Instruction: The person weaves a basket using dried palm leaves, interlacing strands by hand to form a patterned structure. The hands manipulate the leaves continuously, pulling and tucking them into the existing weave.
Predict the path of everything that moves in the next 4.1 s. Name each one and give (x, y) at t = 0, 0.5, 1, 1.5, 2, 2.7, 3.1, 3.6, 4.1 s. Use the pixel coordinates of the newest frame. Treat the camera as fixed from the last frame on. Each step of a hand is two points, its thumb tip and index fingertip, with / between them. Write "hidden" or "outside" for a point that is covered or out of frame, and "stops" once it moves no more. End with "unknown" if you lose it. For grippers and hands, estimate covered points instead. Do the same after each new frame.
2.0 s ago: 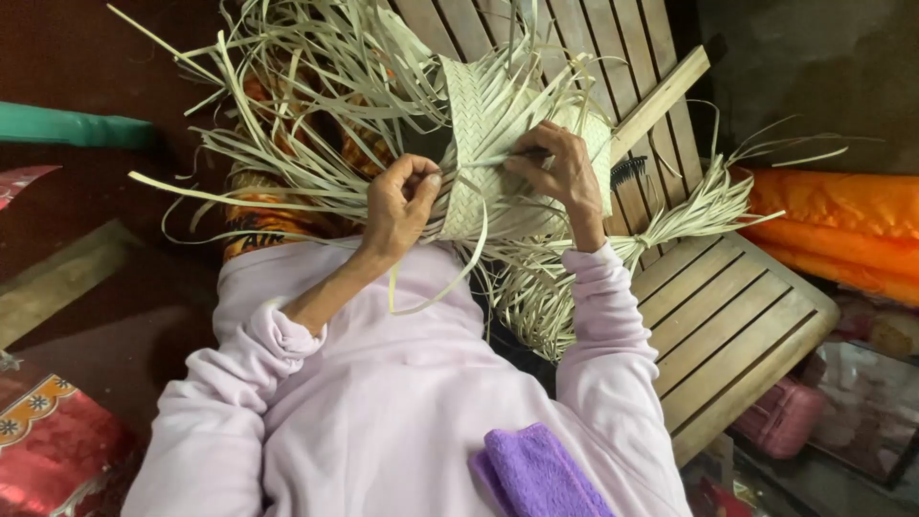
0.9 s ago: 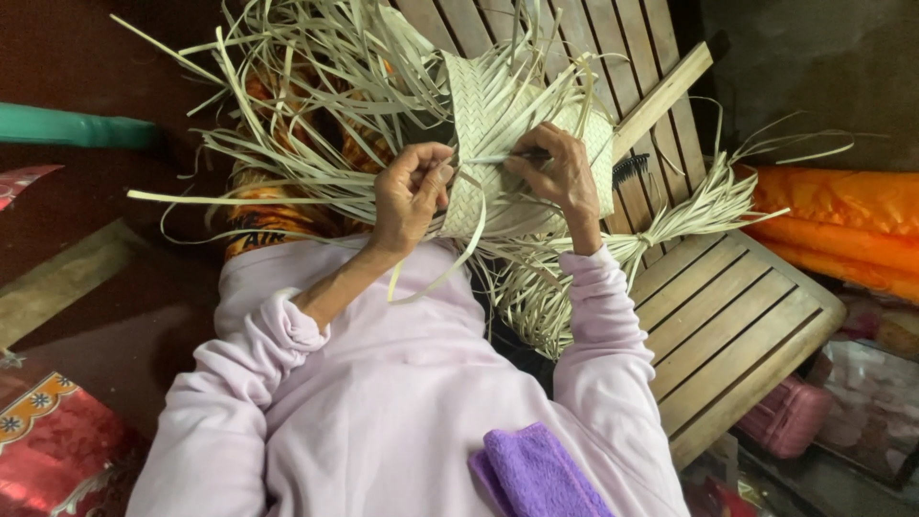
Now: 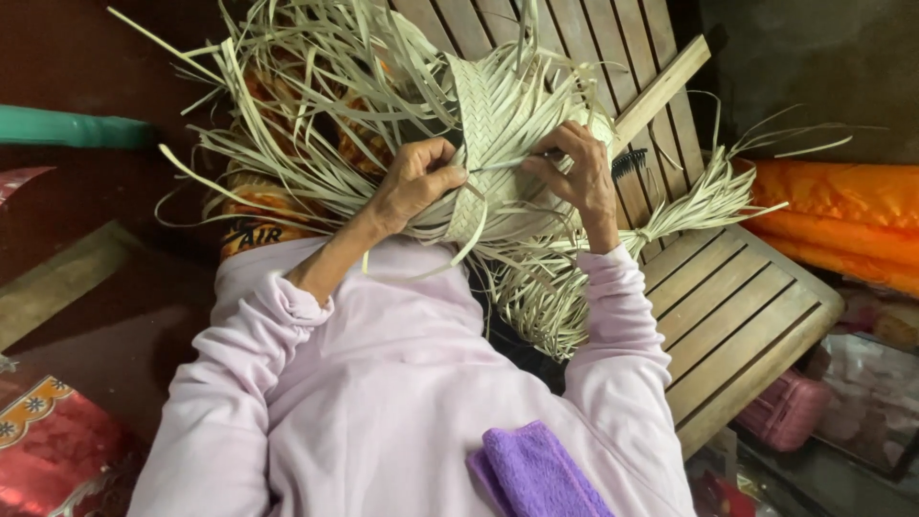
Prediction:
thin metal weaving tool: (523, 162) (565, 142) (494, 149) (509, 167) (519, 152) (664, 58) (519, 107) (471, 151) (469, 150)
left hand: (468, 173)/(463, 175) (457, 167)/(454, 176) (448, 162)/(454, 176) (465, 175)/(465, 183) (462, 170)/(462, 180) (456, 178)/(448, 151) (448, 170)/(444, 169) (440, 185)/(443, 181) (433, 183)/(435, 187)
right hand: (519, 160)/(535, 152) (565, 141)/(581, 142) (495, 155)/(494, 145) (505, 176)/(508, 174) (507, 171)/(520, 170) (622, 82)/(625, 93) (500, 140)/(490, 120) (467, 173)/(465, 161) (471, 174)/(465, 166)

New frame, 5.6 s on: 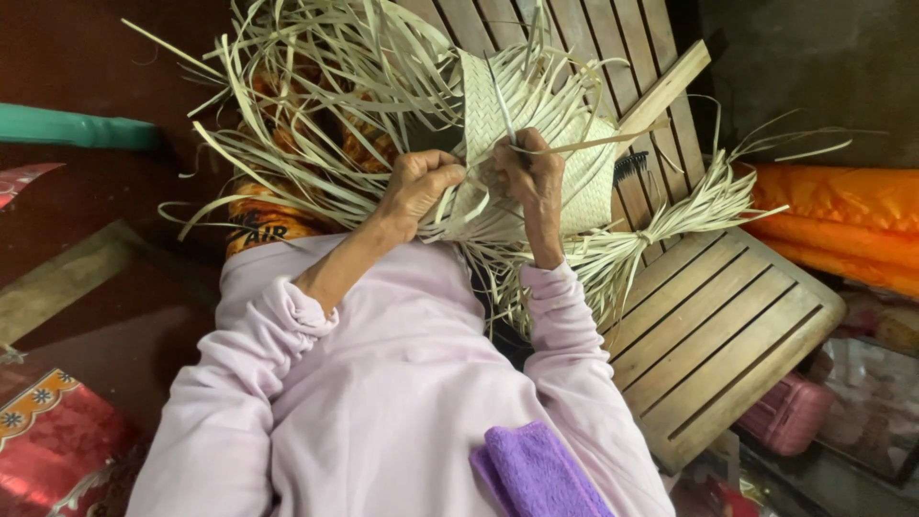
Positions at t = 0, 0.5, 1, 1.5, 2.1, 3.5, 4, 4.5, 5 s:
woven palm leaf basket: (527, 146) (525, 151) (518, 153) (510, 157) (506, 155) (497, 181) (510, 186) (519, 196) (532, 206)
thin metal weaving tool: (505, 115) (516, 110) (522, 108) (477, 123) (470, 125) (449, 158) (500, 178) (586, 153) (503, 180)
left hand: (466, 174)/(465, 178) (465, 171)/(467, 172) (432, 156)/(444, 152) (450, 175)/(442, 179) (440, 176)/(436, 176) (425, 204)/(424, 205) (434, 219)/(433, 221) (448, 219)/(447, 223) (459, 214)/(450, 211)
right hand: (498, 147)/(498, 153) (502, 147)/(500, 151) (510, 138)/(503, 130) (466, 153)/(470, 159) (462, 152)/(464, 157) (439, 181)/(444, 182) (483, 180)/(490, 184) (554, 161)/(549, 170) (482, 209)/(483, 222)

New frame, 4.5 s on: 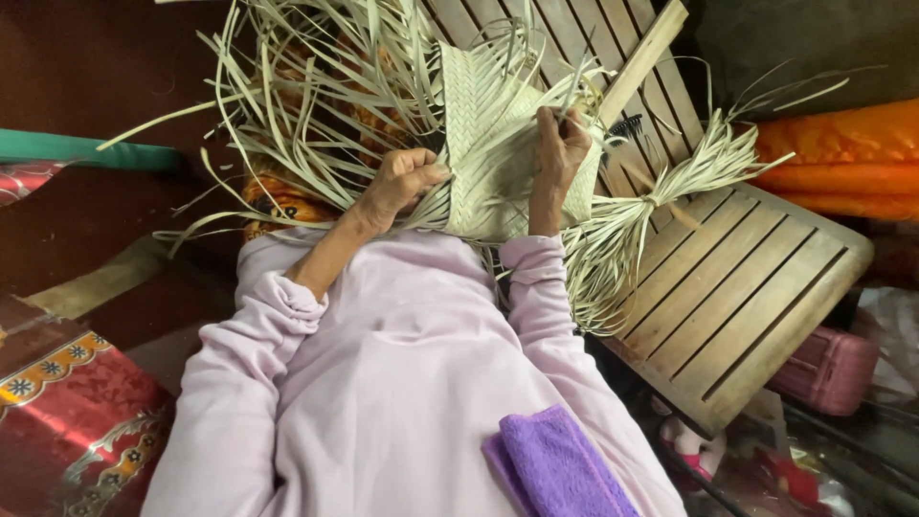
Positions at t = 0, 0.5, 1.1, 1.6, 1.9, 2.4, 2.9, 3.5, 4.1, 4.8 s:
thin metal weaving tool: (570, 95) (491, 120) (477, 118) (474, 113) (473, 110) (468, 109) (487, 102) stops
right hand: (540, 107)/(536, 117) (474, 151)/(477, 166) (466, 145)/(469, 159) (460, 141)/(462, 151) (460, 138)/(459, 146) (454, 132)/(453, 140) (469, 134)/(470, 147) (469, 138)/(469, 146) (473, 139)/(472, 143) (473, 141)/(473, 138)

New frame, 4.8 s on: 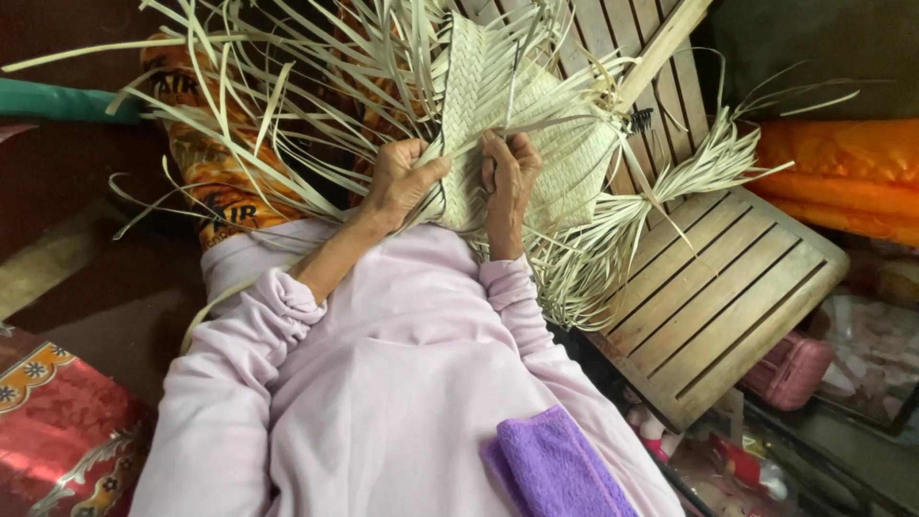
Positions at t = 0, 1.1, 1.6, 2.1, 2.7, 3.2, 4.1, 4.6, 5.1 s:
woven palm leaf basket: (520, 132) (527, 136) (532, 145) (541, 139) (528, 122) stops
thin metal weaving tool: (510, 98) (430, 186) (475, 202) (476, 203) (443, 170) (446, 158) (547, 137) (551, 131) (569, 114)
left hand: (444, 160)/(438, 166) (457, 154)/(450, 163) (458, 156)/(453, 160) (454, 161)/(455, 163) (441, 163)/(440, 159) (428, 182)/(426, 180) (453, 142)/(453, 150) (464, 144)/(465, 144) (470, 142)/(473, 141)
right hand: (487, 144)/(487, 142) (445, 202)/(442, 197) (480, 213)/(478, 198) (474, 197)/(477, 173) (448, 174)/(455, 146) (447, 167)/(447, 151) (546, 141)/(549, 132) (546, 133)/(559, 127) (554, 113)/(566, 119)

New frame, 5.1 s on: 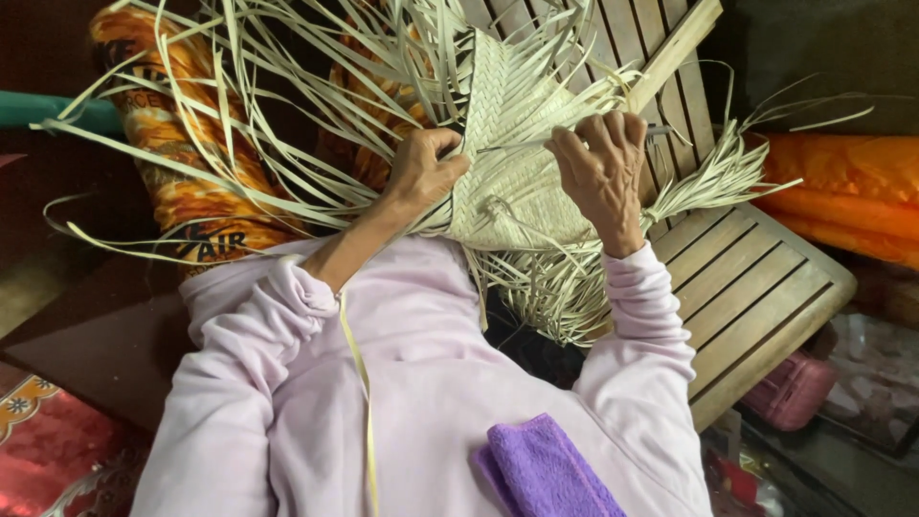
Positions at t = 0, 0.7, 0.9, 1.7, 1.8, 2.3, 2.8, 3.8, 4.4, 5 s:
thin metal weaving tool: (563, 141) (536, 134) (534, 126) (531, 130) (526, 133) hidden hidden hidden (524, 156) (534, 151)
left hand: (463, 163)/(468, 161) (470, 162)/(455, 173) (468, 161)/(454, 172) (442, 194)/(455, 169) (448, 184)/(456, 176) (417, 148)/(413, 161) (368, 44)/(365, 63) (458, 170)/(461, 171) (447, 170)/(450, 171) (464, 175)/(463, 177)
right hand: (548, 139)/(560, 145) (523, 134)/(535, 133) (515, 117)/(536, 130) (517, 120)/(524, 123) (516, 132)/(516, 125) (413, 237)/(412, 218) (417, 276)/(422, 255) (522, 144)/(521, 126) (515, 160)/(517, 152) (527, 162)/(518, 148)

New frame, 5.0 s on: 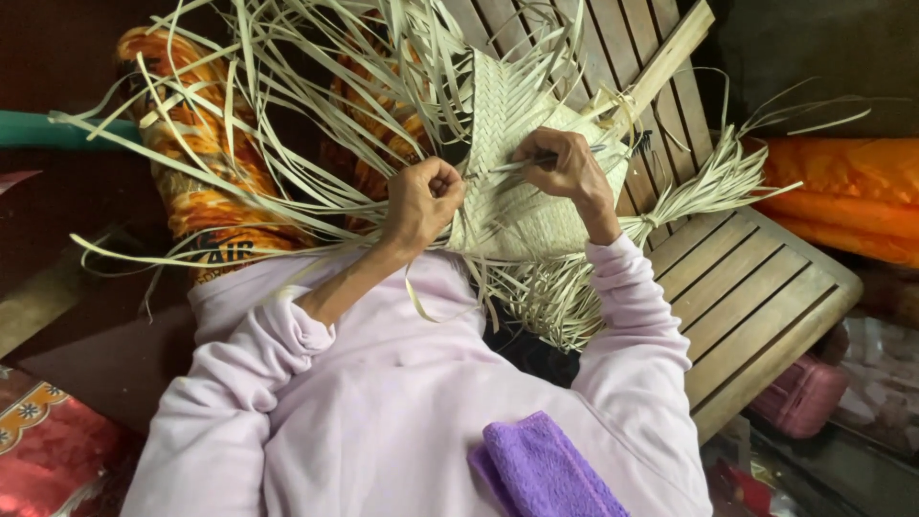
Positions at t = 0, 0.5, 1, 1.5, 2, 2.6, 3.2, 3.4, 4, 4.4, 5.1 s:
thin metal weaving tool: (531, 162) (527, 167) (525, 168) (522, 169) (523, 167) (524, 166) (519, 166) (522, 164) (542, 162) (577, 147) (546, 152)
left hand: (463, 187)/(462, 188) (461, 185)/(462, 185) (464, 181)/(465, 181) (464, 182)/(468, 180) (458, 178)/(464, 173) (466, 174)/(468, 168) (479, 173)/(473, 171) (468, 169)/(462, 166) (475, 178)/(466, 187) (469, 171)/(461, 181) (459, 162)/(464, 182)
right hand: (525, 173)/(516, 159) (523, 178)/(513, 165) (521, 180)/(509, 166) (517, 181)/(507, 166) (514, 179)/(505, 163) (511, 179)/(503, 160) (508, 181)/(500, 166) (501, 167)/(498, 161) (511, 164)/(515, 162) (559, 144)/(557, 145) (528, 161)/(537, 139)

